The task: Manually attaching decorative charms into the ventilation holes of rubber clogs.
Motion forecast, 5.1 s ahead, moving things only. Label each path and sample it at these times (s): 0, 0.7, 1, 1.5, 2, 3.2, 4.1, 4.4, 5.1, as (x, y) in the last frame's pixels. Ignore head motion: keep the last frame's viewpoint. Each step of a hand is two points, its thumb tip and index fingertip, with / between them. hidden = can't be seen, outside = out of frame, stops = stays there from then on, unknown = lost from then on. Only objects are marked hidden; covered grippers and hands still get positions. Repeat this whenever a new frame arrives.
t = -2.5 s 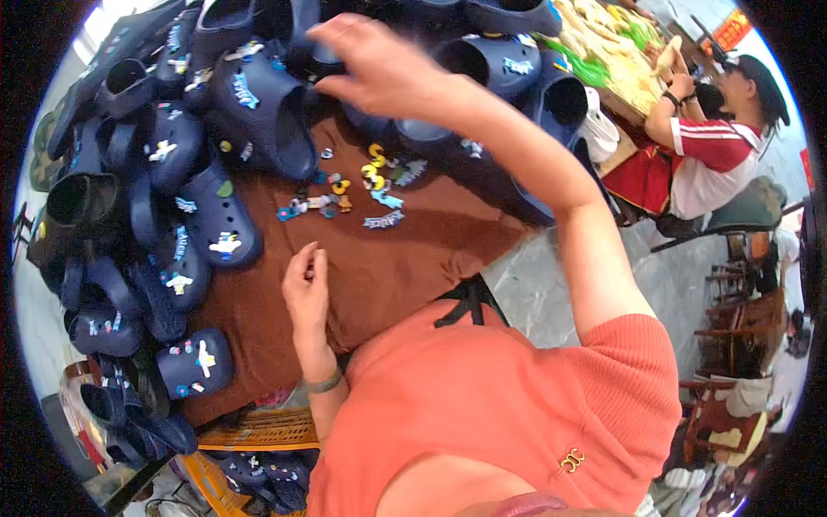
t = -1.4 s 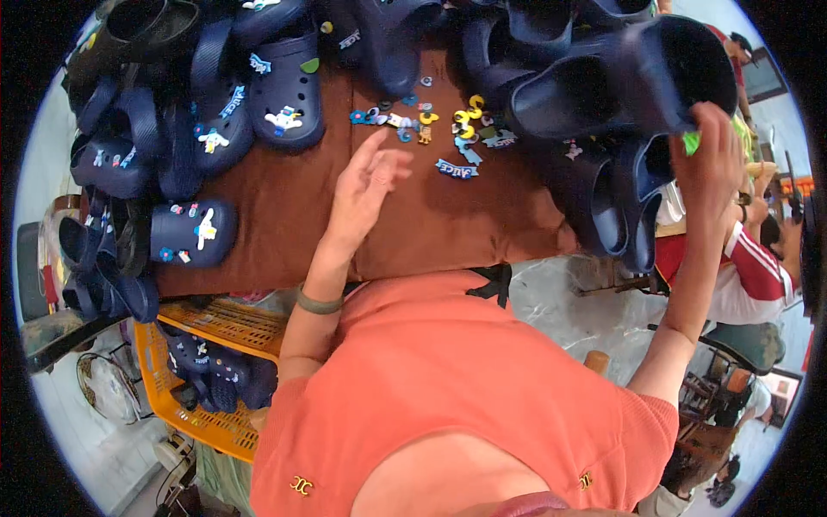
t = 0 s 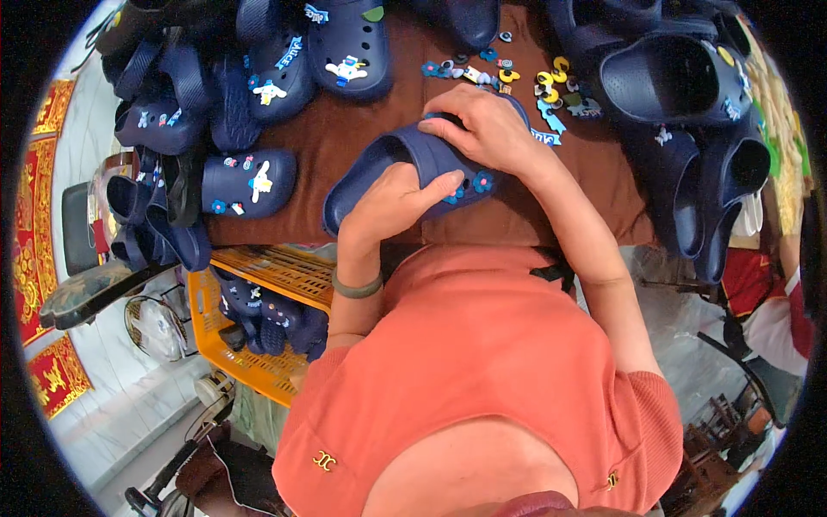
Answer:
white cartoon dog charm: hidden hidden hidden hidden hidden hidden (512, 131) (498, 117) (483, 91)
blue flower charm: (455, 195) (453, 195) (450, 194) (454, 195) (454, 193) (450, 189) (452, 189) (449, 171) (449, 190)
blue flower charm: (483, 182) (482, 185) (479, 183) (483, 183) (483, 183) (480, 178) (482, 179) (477, 159) (478, 179)
left hand: (456, 179)/(446, 182) (458, 178)/(447, 177) (454, 179)/(440, 184) (457, 178)/(447, 170) (456, 176)/(445, 169) (454, 170)/(447, 172) (459, 170)/(457, 144) (445, 136)/(445, 123) (444, 155)/(444, 140)
right hand: (428, 127)/(431, 112) (426, 126)/(439, 115) (432, 136)/(444, 125) (466, 119)/(473, 107) (461, 125)/(470, 111) (459, 99)/(469, 101) (486, 83)/(491, 72) (481, 131)/(468, 102) (490, 140)/(480, 113)

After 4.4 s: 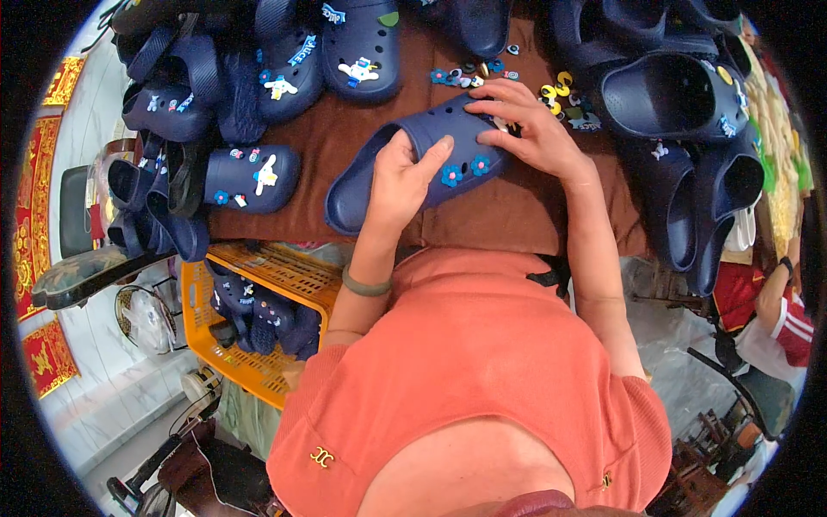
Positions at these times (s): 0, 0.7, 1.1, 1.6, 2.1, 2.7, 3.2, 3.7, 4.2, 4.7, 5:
white cartoon dog charm: (503, 124) (489, 99) (481, 84) (481, 84) (481, 84) (481, 84) (481, 84) (481, 84) hidden hidden hidden
blue flower charm: (452, 174) (451, 193) (453, 192) (451, 191) (448, 186) (453, 161) (456, 146) hidden hidden hidden hidden
blue flower charm: (479, 164) (479, 184) (482, 184) (481, 182) hidden hidden hidden (480, 167) (471, 159) (462, 152) hidden
left hand: (450, 140)/(450, 129) (448, 159)/(449, 144) (450, 156)/(455, 141) (450, 154)/(456, 142) (426, 124)/(437, 159) (434, 131)/(444, 142) (433, 132)/(447, 134) (436, 131)/(451, 137) (425, 126)/(440, 136) (413, 119)/(429, 124) (413, 118)/(427, 122)
right hand: (485, 138)/(474, 109) (493, 147)/(485, 120) (497, 106)/(502, 104) (532, 96)/(537, 90) (452, 201)/(441, 167) (444, 182)/(445, 166) (462, 141)/(464, 135) (524, 94)/(526, 87) (461, 181)/(448, 150) (458, 159)/(444, 118) (463, 123)/(465, 107)

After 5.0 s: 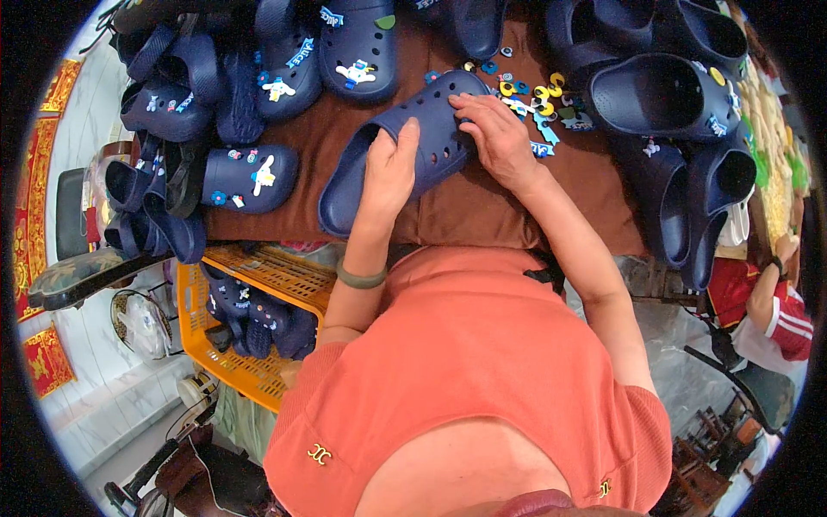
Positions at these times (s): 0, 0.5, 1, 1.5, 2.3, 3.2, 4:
white cartoon dog charm: hidden hidden hidden hidden (507, 104) (483, 114) (489, 110)
left hand: (410, 119)/(423, 123) (410, 121)/(423, 127) (411, 121)/(424, 121) (411, 121)/(422, 120) (416, 123)/(426, 122) (429, 130)/(441, 126) (427, 130)/(439, 126)
right hand: (458, 124)/(461, 108) (464, 153)/(476, 114) (481, 112)/(482, 100) (509, 103)/(517, 92) (506, 108)/(508, 96) (483, 129)/(487, 111) (484, 110)/(489, 84)

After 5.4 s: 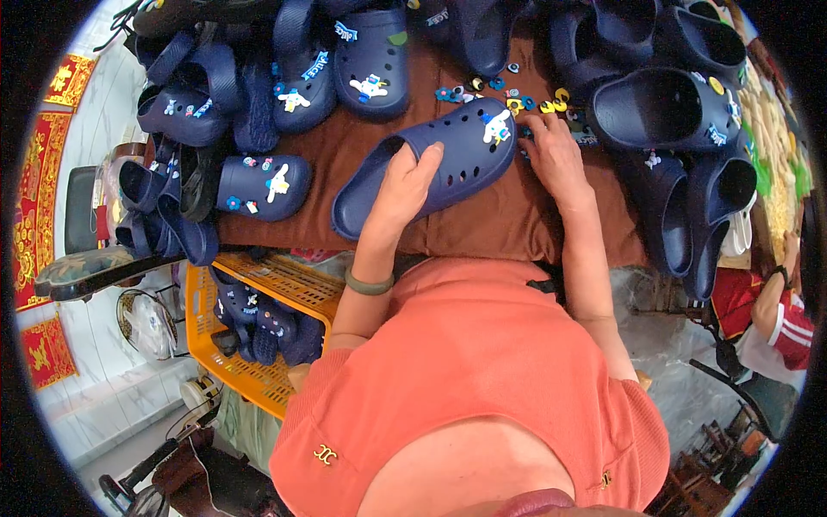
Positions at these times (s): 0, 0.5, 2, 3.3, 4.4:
white cartoon dog charm: (496, 127) (494, 127) (496, 120) (487, 113) (480, 110)
left hand: (437, 145)/(446, 139) (461, 172)/(455, 145) (463, 180)/(460, 150) (461, 174)/(459, 146) (458, 167)/(457, 145)
right hand: (525, 141)/(525, 118) (542, 122)/(544, 111) (478, 168)/(487, 160) (475, 166)/(485, 153) (481, 188)/(471, 154)

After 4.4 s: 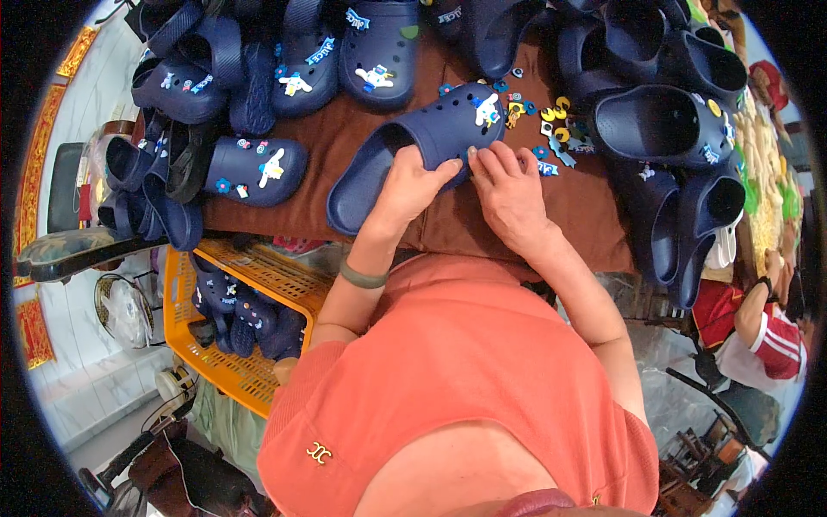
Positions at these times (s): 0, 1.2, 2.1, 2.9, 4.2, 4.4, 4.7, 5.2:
navy rubber clog: (417, 150) (416, 146) (418, 147) (445, 163) (441, 161) (444, 171) (442, 178) (448, 186)
white cartoon dog charm: (486, 110) (483, 106) (487, 106) (524, 136) (519, 130) (526, 151) (525, 162) (534, 173)
blue flower charm: hidden hidden hidden hidden (475, 177) (474, 191) (471, 205) (476, 215)
blue flower charm: (469, 156) (470, 152) (476, 152) hidden (498, 173) (498, 192) (496, 203) (501, 214)
left hand: (460, 164)/(460, 142) (446, 159)/(435, 147) (452, 157)/(446, 145) (473, 182)/(475, 175) (475, 180)/(456, 166) (468, 191)/(450, 174) (471, 180)/(473, 177) (481, 194)/(493, 174)
right hand: (480, 186)/(473, 152) (535, 167)/(537, 151) (555, 160)/(561, 145) (483, 194)/(487, 176) (529, 176)/(525, 159) (550, 167)/(545, 149) (549, 177)/(547, 155) (564, 152)/(566, 145)

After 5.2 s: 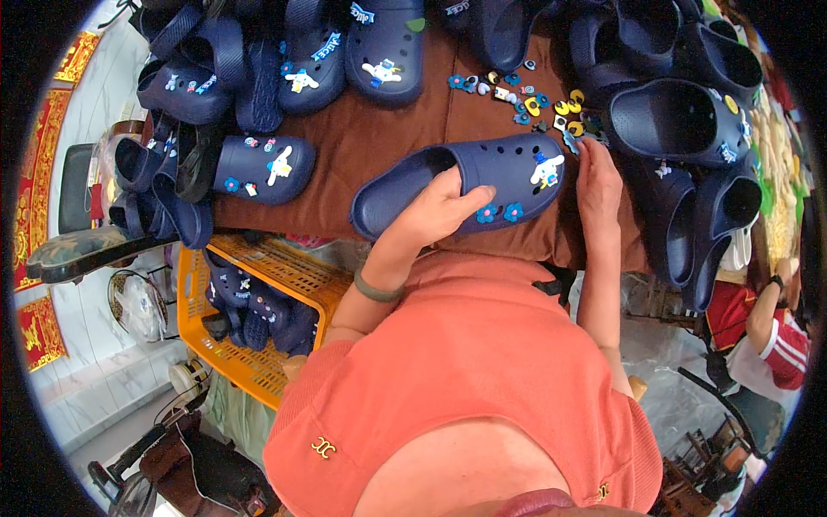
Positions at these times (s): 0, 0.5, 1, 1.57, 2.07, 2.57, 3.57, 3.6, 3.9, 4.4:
small orange figure charm: hidden hidden hidden (523, 121) (505, 133) (509, 136) (504, 139) (505, 139) stops
left hand: (493, 191)/(505, 171) (493, 182)/(503, 166) (493, 179)/(502, 167) (492, 180)/(502, 162) (491, 182)/(500, 165) (493, 178)/(502, 164) (477, 156)/(485, 152) (477, 156)/(485, 152) (478, 159)/(491, 152) (482, 166)/(495, 156)
right hand: (578, 148)/(580, 140) (544, 122)/(530, 102) (554, 129)/(549, 111) (521, 129)/(527, 119) (513, 142)/(512, 131) (523, 144)/(516, 132) (514, 159)/(512, 140) (514, 160)/(513, 140) (518, 159)/(514, 141) (529, 128)/(529, 124)

